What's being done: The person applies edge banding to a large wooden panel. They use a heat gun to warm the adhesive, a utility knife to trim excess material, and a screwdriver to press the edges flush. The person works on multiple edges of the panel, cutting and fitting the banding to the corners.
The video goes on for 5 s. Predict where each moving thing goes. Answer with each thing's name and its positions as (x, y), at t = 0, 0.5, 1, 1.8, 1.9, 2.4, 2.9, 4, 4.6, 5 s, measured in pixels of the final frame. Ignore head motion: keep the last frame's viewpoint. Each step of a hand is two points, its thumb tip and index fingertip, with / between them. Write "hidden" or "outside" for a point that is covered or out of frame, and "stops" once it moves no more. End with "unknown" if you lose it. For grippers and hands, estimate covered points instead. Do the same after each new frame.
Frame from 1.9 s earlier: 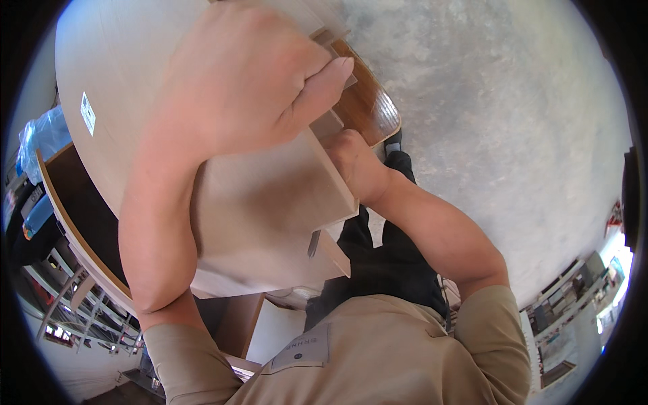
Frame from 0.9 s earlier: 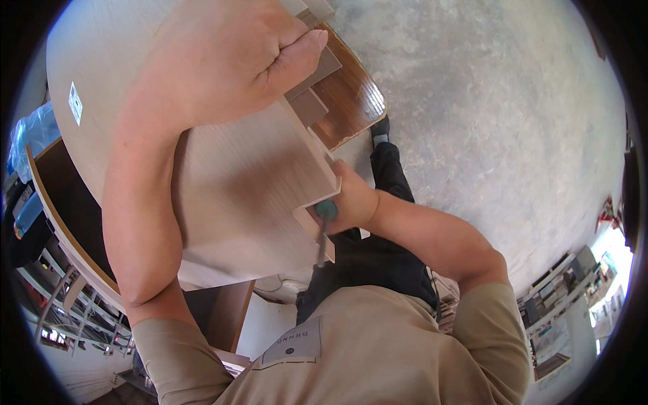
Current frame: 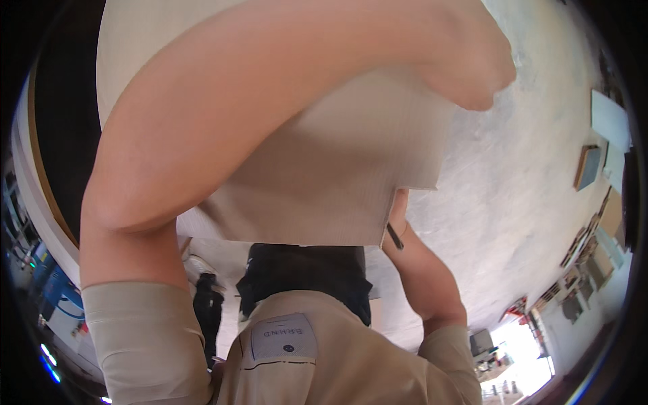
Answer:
green-handled screwdriver: (392, 232) (432, 210) (436, 209) (366, 241) (347, 234) (285, 197) (313, 198) (320, 204) (337, 203) (311, 203)
large notched wooden panel with white sticker: (253, 56) (261, 75) (264, 67) (288, 3) outside outside (404, 9) outside outside outside
left hand: (443, 72)/(437, 64) (462, 76)/(448, 74) (475, 84)/(456, 84) (436, 103)/(421, 91) (440, 91)/(418, 82) (448, 73)/(422, 53) (456, 78)/(427, 57) (456, 83)/(424, 64) (456, 78)/(426, 60) (458, 82)/(431, 63)
right hand: (350, 200)/(355, 190) (360, 201)/(368, 188) (357, 196)/(367, 181) (315, 147)/(329, 128) (303, 138)/(317, 118) (296, 167)/(307, 149) (298, 185)/(304, 180) (318, 188)/(328, 181) (328, 190)/(336, 188) (328, 183)/(335, 174)

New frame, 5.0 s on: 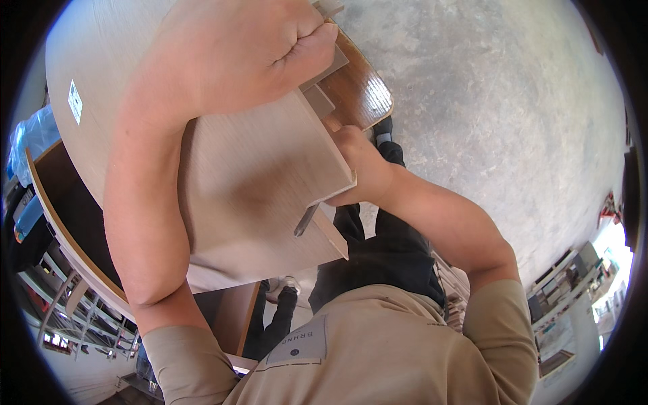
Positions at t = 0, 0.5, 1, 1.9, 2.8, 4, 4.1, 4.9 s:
green-handled screwdriver: (308, 215) (344, 203) (420, 207) (412, 188) (371, 204) (270, 222) (270, 221) (293, 189)
large notched wooden panel with white sticker: (147, 103) (148, 110) (138, 206) (144, 165) (144, 78) (143, 83) (143, 83) (141, 88)
left hand: (311, 37)/(264, 54) (316, 31)/(265, 47) (314, 47)/(294, 35) (325, 54)/(302, 53) (304, 36)/(261, 53) (292, 21)/(240, 39) (291, 20)/(239, 38) (288, 14)/(231, 29)
right hand: (317, 189)/(318, 178) (322, 196)/(318, 186) (360, 189)/(352, 155) (353, 169)/(359, 156) (337, 183)/(345, 184) (273, 184)/(276, 166) (273, 184)/(275, 167) (294, 197)/(294, 190)

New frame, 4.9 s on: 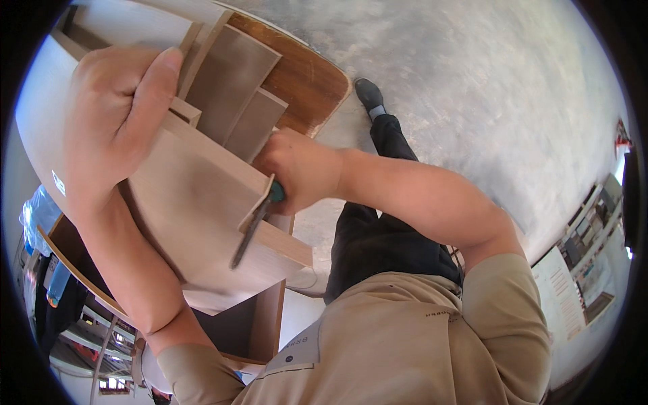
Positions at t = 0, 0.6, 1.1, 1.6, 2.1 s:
green-handled screwdriver: (269, 199) (360, 169) (371, 88) (95, 265) (164, 326)
large notched wooden panel with white sticker: (99, 162) (84, 190) (78, 231) (102, 309) (102, 309)
left hand: (168, 54)/(131, 93) (236, 56)/(218, 66) (112, 36)/(132, 39) (348, 267)/(354, 248) (383, 245)/(393, 239)
right hand: (272, 206)/(271, 199) (347, 181)/(334, 167) (326, 95)/(340, 92) (135, 271)/(100, 258) (170, 324)/(159, 323)

